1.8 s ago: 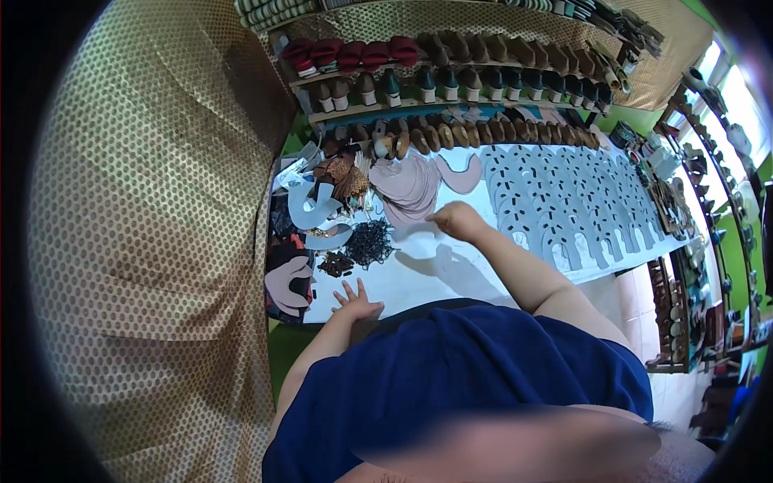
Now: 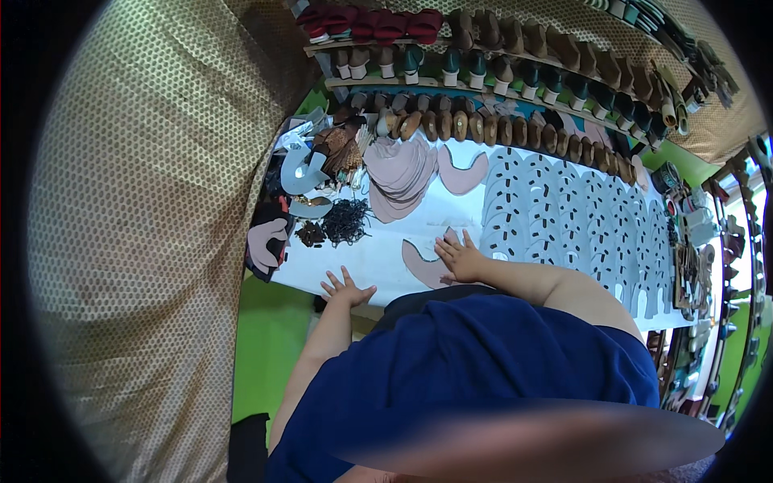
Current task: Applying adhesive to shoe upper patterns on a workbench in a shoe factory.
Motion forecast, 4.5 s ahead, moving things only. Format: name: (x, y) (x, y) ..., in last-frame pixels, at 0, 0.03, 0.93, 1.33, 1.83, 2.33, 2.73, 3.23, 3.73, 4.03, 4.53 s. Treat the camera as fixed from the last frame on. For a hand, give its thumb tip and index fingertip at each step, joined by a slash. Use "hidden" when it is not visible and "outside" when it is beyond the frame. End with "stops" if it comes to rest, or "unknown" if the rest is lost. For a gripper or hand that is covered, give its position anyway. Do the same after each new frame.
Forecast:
pink U-shaped shoe upper piece: (430, 274) (429, 273) (431, 274) (431, 274) (431, 274) (429, 277) (429, 231) (468, 143) (462, 176) stops
right hand: (444, 279)/(438, 249) (443, 281)/(436, 251) (419, 272)/(412, 249) (420, 268)/(409, 243) (436, 275)/(427, 243) (437, 281)/(421, 272) (442, 225)/(433, 218) (464, 153)/(454, 141) (456, 195)/(447, 180) (440, 188)/(439, 173) (401, 184)/(395, 178)

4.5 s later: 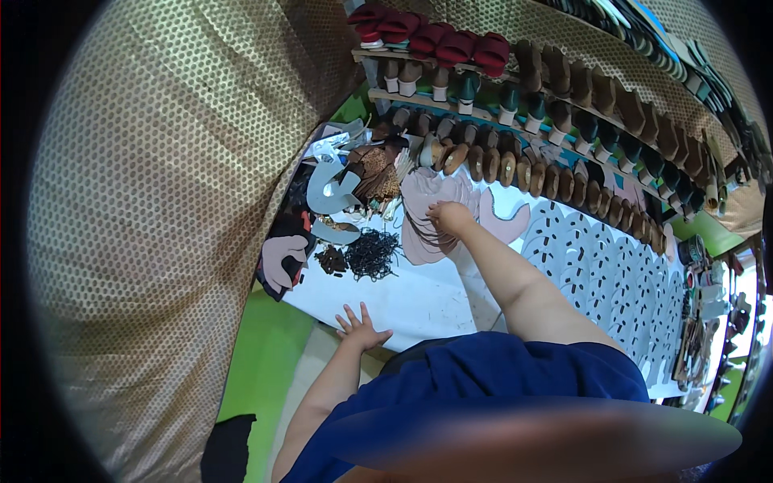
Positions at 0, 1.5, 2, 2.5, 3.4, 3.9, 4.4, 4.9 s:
pink U-shaped shoe upper piece: (435, 199) (438, 200) (489, 117) (413, 277) (440, 310) stops
thin black strip: hidden hidden hidden hidden (391, 267) (386, 255) (378, 231) (456, 232)
left hand: (394, 335)/(359, 304) (436, 251)/(429, 217) (445, 250)/(437, 218) (380, 286)/(362, 258) (368, 292)/(344, 274) stops
right hand: (435, 221)/(429, 213) (442, 216)/(443, 213) (502, 121)/(505, 119) (444, 279)/(436, 274) (406, 281)/(407, 276) (395, 254)/(398, 251) (388, 218)/(393, 216) (487, 231)/(489, 228)

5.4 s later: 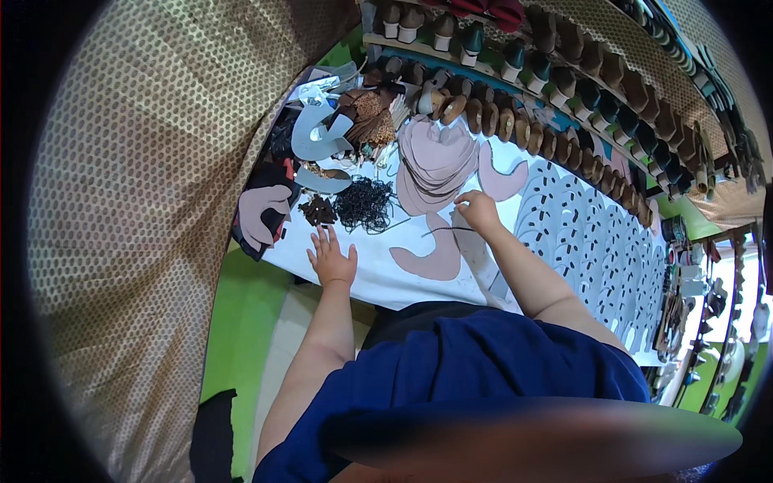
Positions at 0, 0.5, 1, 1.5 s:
thin black strip: (452, 228) (468, 231) stops
left hand: (351, 249)/(329, 225) (352, 248)/(330, 226) (352, 248)/(328, 226) (399, 274)/(391, 241)
right hand: (454, 209)/(455, 205) (431, 233)/(430, 231) stops

